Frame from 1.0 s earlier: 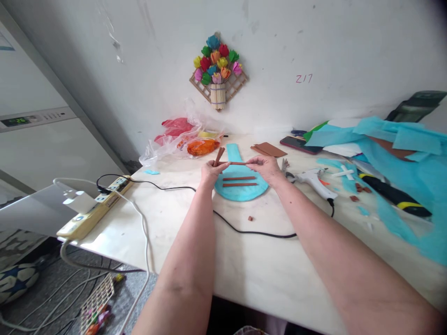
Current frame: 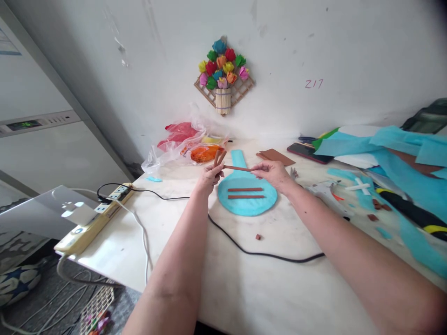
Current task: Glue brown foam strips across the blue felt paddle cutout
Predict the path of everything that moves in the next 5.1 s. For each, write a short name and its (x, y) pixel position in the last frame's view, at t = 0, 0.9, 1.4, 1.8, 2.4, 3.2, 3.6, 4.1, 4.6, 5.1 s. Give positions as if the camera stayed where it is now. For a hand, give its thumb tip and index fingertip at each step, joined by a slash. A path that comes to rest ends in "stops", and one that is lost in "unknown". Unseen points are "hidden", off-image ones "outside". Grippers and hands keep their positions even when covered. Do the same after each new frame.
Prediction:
brown foam strip: (240, 168) (242, 180) stops
brown foam strip: (221, 160) (228, 172) (229, 173) (230, 174) (230, 173) (229, 174) (226, 170) (227, 171) (225, 163) (235, 166)
brown foam strip: (217, 159) (226, 169) (226, 172) (227, 173) (228, 173) (227, 172) (222, 168) (222, 169) (216, 160) (222, 158)
left hand: (224, 165)/(224, 170) (231, 178)/(225, 180) (231, 180)/(223, 182) (231, 181)/(221, 182) (231, 182)/(222, 182) (231, 182)/(224, 180) (229, 175)/(221, 177) (229, 176)/(222, 178) (224, 167)/(225, 172) (229, 164)/(231, 169)
right hand: (250, 172)/(252, 171) (254, 180)/(254, 179) (254, 180)/(255, 181) (255, 181)/(255, 181) (256, 182)/(255, 181) (255, 182)/(254, 181) (255, 181)/(254, 181) (258, 175)/(257, 178) (252, 167)/(250, 163) (244, 160)/(245, 162)

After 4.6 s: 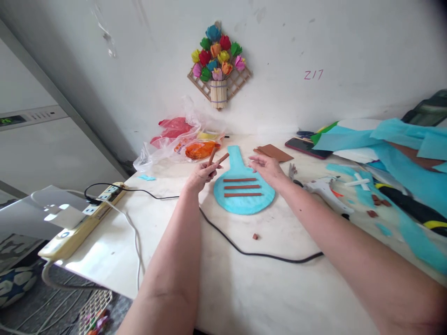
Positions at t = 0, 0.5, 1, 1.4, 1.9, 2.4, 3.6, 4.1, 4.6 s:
brown foam strip: (221, 160) (231, 163) (235, 167) (237, 171) (238, 173) stops
brown foam strip: (212, 156) (218, 155) (217, 159) (221, 164) (222, 165) (222, 166) (220, 164) (215, 161) (206, 158)
left hand: (219, 164)/(221, 169) (225, 161)/(228, 166) (223, 165)/(220, 172) (228, 169)/(221, 175) (227, 171)/(220, 176) (226, 172)/(221, 175) (224, 169)/(218, 172) (219, 165)/(216, 170) (211, 160)/(209, 165)
right hand: (249, 163)/(248, 160) (240, 156)/(242, 158) (248, 167)/(250, 165) (252, 171)/(251, 169) (251, 172)/(251, 171) (251, 174)/(251, 173) (250, 162)/(247, 166) (242, 183)/(238, 170) (241, 194)/(237, 173)

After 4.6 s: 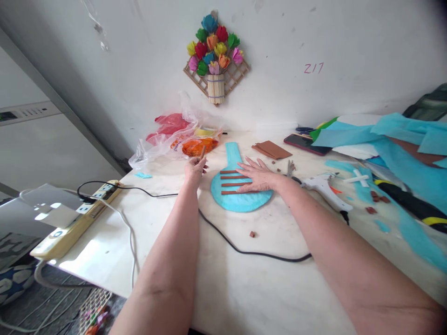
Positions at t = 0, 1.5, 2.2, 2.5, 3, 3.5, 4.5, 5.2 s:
brown foam strip: (203, 154) (195, 170) stops
left hand: (208, 157)/(206, 162) (251, 175)/(243, 161) (250, 176)/(241, 167) stops
right hand: (238, 192)/(234, 170) (239, 193)/(233, 168) (253, 175)/(247, 159) (254, 176)/(249, 162) (254, 178)/(248, 165) (251, 187)/(243, 172) (250, 191)/(244, 173) (250, 192)/(244, 172)

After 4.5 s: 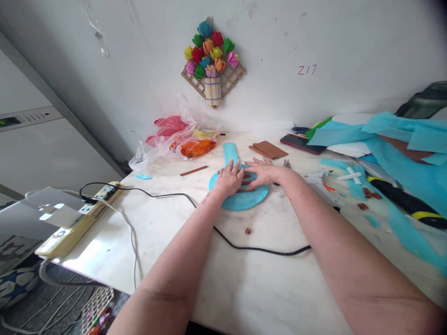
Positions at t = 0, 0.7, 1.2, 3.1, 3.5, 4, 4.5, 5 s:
brown foam strip: (194, 170) (194, 170) (194, 170) (194, 170) (194, 170) (195, 170) (195, 169) (226, 159)
left hand: (243, 173)/(242, 166) (212, 158)/(218, 155) (212, 158)/(219, 156) (208, 166)/(208, 169) (207, 167)/(208, 162) (187, 176)/(188, 168) (191, 174)/(192, 171) (222, 166)/(220, 157)
right hand: (247, 190)/(241, 173) (247, 191)/(242, 171) (247, 187)/(242, 167) (262, 171)/(258, 170) (263, 171)/(259, 169) (260, 165)/(258, 167) (258, 161)/(256, 164) (245, 154)/(245, 153)

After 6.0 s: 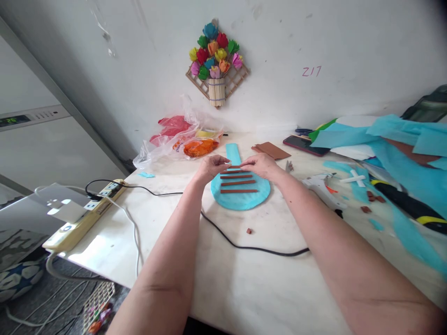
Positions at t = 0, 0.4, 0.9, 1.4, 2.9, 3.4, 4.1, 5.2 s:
brown foam strip: (235, 167) (232, 155) (231, 155) (238, 153) (238, 160) stops
right hand: (242, 168)/(241, 166) (241, 162)/(240, 165) (239, 162)/(239, 165) (244, 159)/(244, 164) (245, 166)/(245, 167) stops

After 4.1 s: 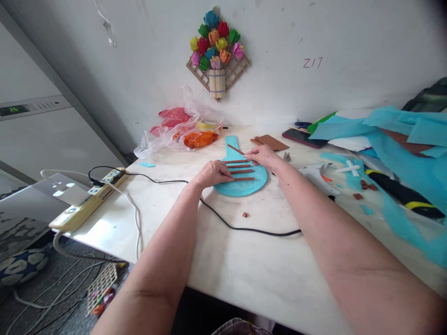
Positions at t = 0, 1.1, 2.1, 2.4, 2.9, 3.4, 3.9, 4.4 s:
brown foam strip: (237, 172) (236, 172) (237, 173) (237, 170) (237, 165) stops
left hand: (232, 180)/(232, 179) (225, 169)/(223, 170) (229, 173)/(227, 173) (229, 173)/(227, 171) (230, 169)/(227, 167) (228, 167)/(226, 165) (229, 167)/(227, 167) (228, 164)/(226, 170)

